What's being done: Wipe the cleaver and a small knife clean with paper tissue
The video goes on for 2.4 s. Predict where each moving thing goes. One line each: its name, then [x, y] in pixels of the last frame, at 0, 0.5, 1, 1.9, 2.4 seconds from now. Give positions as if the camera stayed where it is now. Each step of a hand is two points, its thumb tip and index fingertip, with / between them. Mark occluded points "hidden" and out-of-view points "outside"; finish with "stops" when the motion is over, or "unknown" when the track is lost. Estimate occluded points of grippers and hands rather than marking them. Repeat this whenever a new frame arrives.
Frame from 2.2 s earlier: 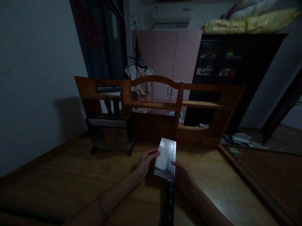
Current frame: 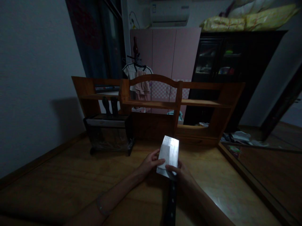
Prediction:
right hand: [168, 165]/[167, 158] [169, 162]/[167, 158] [170, 164]/[168, 158] [171, 161]/[169, 160] [171, 159]/[168, 159]

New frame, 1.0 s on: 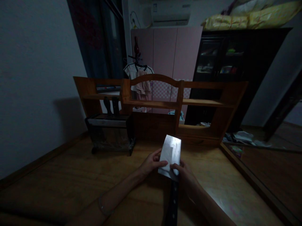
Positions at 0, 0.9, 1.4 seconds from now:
left hand: [167, 163]/[167, 150] [168, 164]/[168, 151] [164, 158]/[167, 152]

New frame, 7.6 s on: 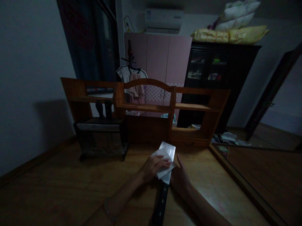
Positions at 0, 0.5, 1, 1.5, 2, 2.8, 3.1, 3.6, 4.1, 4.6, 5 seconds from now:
white paper tissue: [163, 163] [164, 158] [166, 162] [164, 167] [166, 165] [166, 162] [166, 162] [165, 159] [165, 158] [166, 160] [164, 157]
left hand: [164, 161]/[173, 167] [168, 170]/[175, 158] [168, 169]/[178, 166] [161, 158]/[165, 178] [162, 158]/[171, 172] [165, 160]/[174, 167] [165, 159]/[173, 168] [170, 163]/[171, 163] [165, 159]/[166, 147] [164, 162]/[168, 151] [164, 164]/[171, 153]

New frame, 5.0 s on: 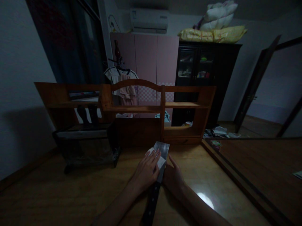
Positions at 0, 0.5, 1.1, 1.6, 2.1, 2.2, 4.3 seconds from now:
white paper tissue: [156, 159] [159, 165] [162, 164] [164, 164] [163, 165] [161, 166] [160, 160]
left hand: [157, 166]/[163, 153] [163, 176]/[172, 160] [165, 173]/[171, 169] [166, 176]/[173, 170] [165, 172]/[169, 171] [165, 170]/[167, 172] [162, 166]/[166, 152]
right hand: [168, 156]/[159, 156] [168, 158]/[164, 156] [172, 154]/[164, 156] stops

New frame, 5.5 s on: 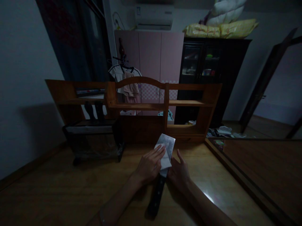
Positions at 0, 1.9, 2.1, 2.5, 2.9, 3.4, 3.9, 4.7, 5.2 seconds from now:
left hand: [161, 161]/[168, 150] [166, 168]/[174, 154] [163, 163]/[170, 150] [161, 159]/[166, 147] [155, 154]/[158, 142] [159, 159]/[164, 145] [162, 158]/[165, 147] [163, 159]/[166, 148] [165, 160]/[166, 148]

